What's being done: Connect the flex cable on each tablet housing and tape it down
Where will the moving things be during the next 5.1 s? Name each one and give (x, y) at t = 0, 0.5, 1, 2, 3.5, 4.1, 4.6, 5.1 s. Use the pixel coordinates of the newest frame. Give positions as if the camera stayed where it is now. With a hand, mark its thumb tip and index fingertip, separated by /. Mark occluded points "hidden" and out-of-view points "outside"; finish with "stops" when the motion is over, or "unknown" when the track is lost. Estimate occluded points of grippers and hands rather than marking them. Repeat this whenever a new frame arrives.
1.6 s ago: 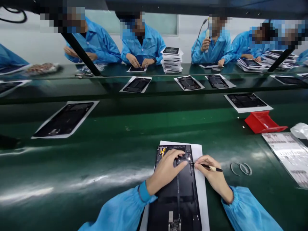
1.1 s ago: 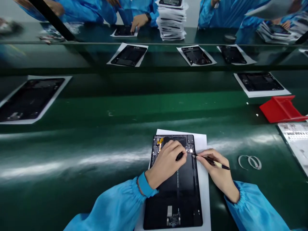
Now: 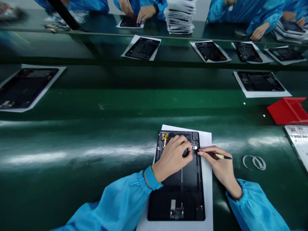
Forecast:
black tweezers with cream band: (217, 155) (217, 156) (217, 157) (221, 156) outside outside (211, 175) (267, 178)
white adhesive backing strip: hidden hidden hidden hidden outside (192, 226) (196, 188) (253, 166)
left hand: (188, 151)/(190, 153) (189, 151)/(190, 153) (188, 151)/(190, 152) (190, 149)/(193, 146) outside outside unknown
right hand: (200, 152)/(201, 152) (200, 153)/(201, 153) (200, 153)/(201, 153) (204, 151)/(206, 152) outside outside/(195, 229) (216, 177)/(208, 168) (264, 176)/(262, 167)

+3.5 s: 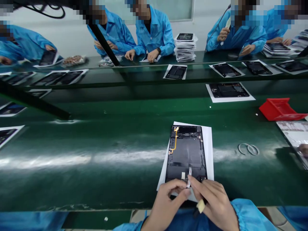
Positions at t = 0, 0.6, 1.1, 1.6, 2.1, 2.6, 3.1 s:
black tweezers with cream band: (200, 206) (203, 203) (212, 159) (259, 159) (202, 165) stops
white adhesive backing strip: (189, 178) (195, 173) (199, 168) (246, 152) stops
left hand: (189, 189)/(190, 193) (191, 187)/(199, 186) unknown
right hand: (198, 191)/(188, 178) (212, 193)/(197, 180) (216, 160)/(209, 154) (255, 157)/(255, 152) (206, 163)/(195, 151) stops

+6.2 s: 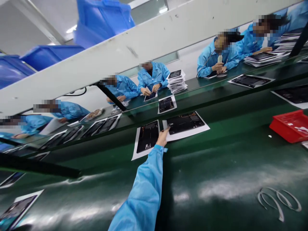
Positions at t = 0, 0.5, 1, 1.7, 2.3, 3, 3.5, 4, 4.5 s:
black tablet housing on white sheet: (185, 123) (177, 187) (190, 218) stops
black tweezers with cream band: hidden hidden (223, 194) (220, 188) (218, 183) (216, 183) (220, 183) (217, 184) (217, 182)
left hand: (171, 127)/(171, 128) (177, 224)/(175, 202) outside (196, 185)/(197, 187) stops

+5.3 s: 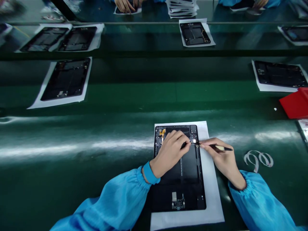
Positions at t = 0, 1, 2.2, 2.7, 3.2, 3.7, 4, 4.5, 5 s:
black tweezers with cream band: (218, 147) (215, 152) outside (211, 182) (267, 171) (198, 181) (197, 183) (196, 184) (191, 170)
white adhesive backing strip: hidden hidden (184, 210) (195, 184) (257, 160) (273, 170) stops
left hand: (189, 143)/(188, 146) (183, 143)/(184, 142) outside outside unknown
right hand: (202, 145)/(201, 146) (204, 149)/(201, 150) outside (220, 185)/(207, 176) (267, 171)/(264, 162) (207, 178)/(193, 165) (207, 179)/(191, 164) (206, 180)/(193, 164) (199, 166)/(181, 154)

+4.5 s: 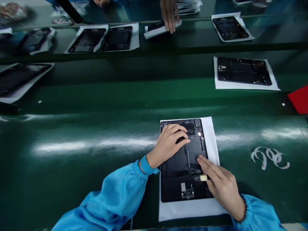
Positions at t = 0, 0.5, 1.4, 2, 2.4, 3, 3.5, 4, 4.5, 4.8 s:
black tablet housing on white sheet: (185, 160) (185, 160) (191, 170) (152, 72) (134, 70) stops
black tablet housing on white sheet: (244, 71) (244, 71) (244, 71) (244, 71) (244, 71) (216, 79) (182, 136) (188, 154) stops
black tweezers with cream band: (203, 178) (197, 164) (212, 150) (216, 141) (213, 142) (225, 135) (230, 134) (239, 141) (229, 144) (229, 143)
left hand: (189, 140)/(187, 140) (185, 136)/(184, 128) (166, 163)/(156, 148) (131, 71)/(127, 67) (184, 77)/(179, 73) (192, 78)/(191, 82) (178, 159)/(170, 143) (185, 198)/(182, 202) (203, 128)/(203, 130) (201, 129)/(201, 131)
right hand: (211, 174)/(199, 159) (205, 161)/(186, 149) (214, 146)/(205, 133) (215, 138)/(207, 130) (213, 139)/(206, 131) (224, 134)/(217, 125) (230, 130)/(219, 123) (234, 132)/(218, 130) (214, 138)/(214, 140) (215, 137)/(214, 139)

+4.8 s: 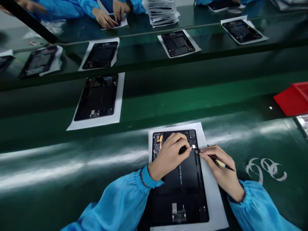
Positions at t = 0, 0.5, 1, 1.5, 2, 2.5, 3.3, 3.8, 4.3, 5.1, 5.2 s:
black tweezers with cream band: (219, 162) (221, 160) (219, 160) (219, 159) (216, 157) (215, 158) (218, 159) (224, 155) (213, 209) outside outside
left hand: (189, 147)/(189, 149) (190, 149)/(189, 152) (188, 149)/(188, 152) (188, 149)/(187, 152) (186, 149)/(187, 151) (186, 147)/(187, 147) (187, 148)/(186, 150) (178, 153)/(180, 145) (177, 217)/(176, 223) outside outside
right hand: (204, 156)/(203, 158) (204, 154)/(205, 156) (202, 155)/(203, 157) (202, 154)/(202, 156) (199, 154)/(199, 156) (199, 154)/(198, 156) (202, 154)/(202, 157) (206, 152)/(207, 149) (203, 200)/(190, 189) outside outside

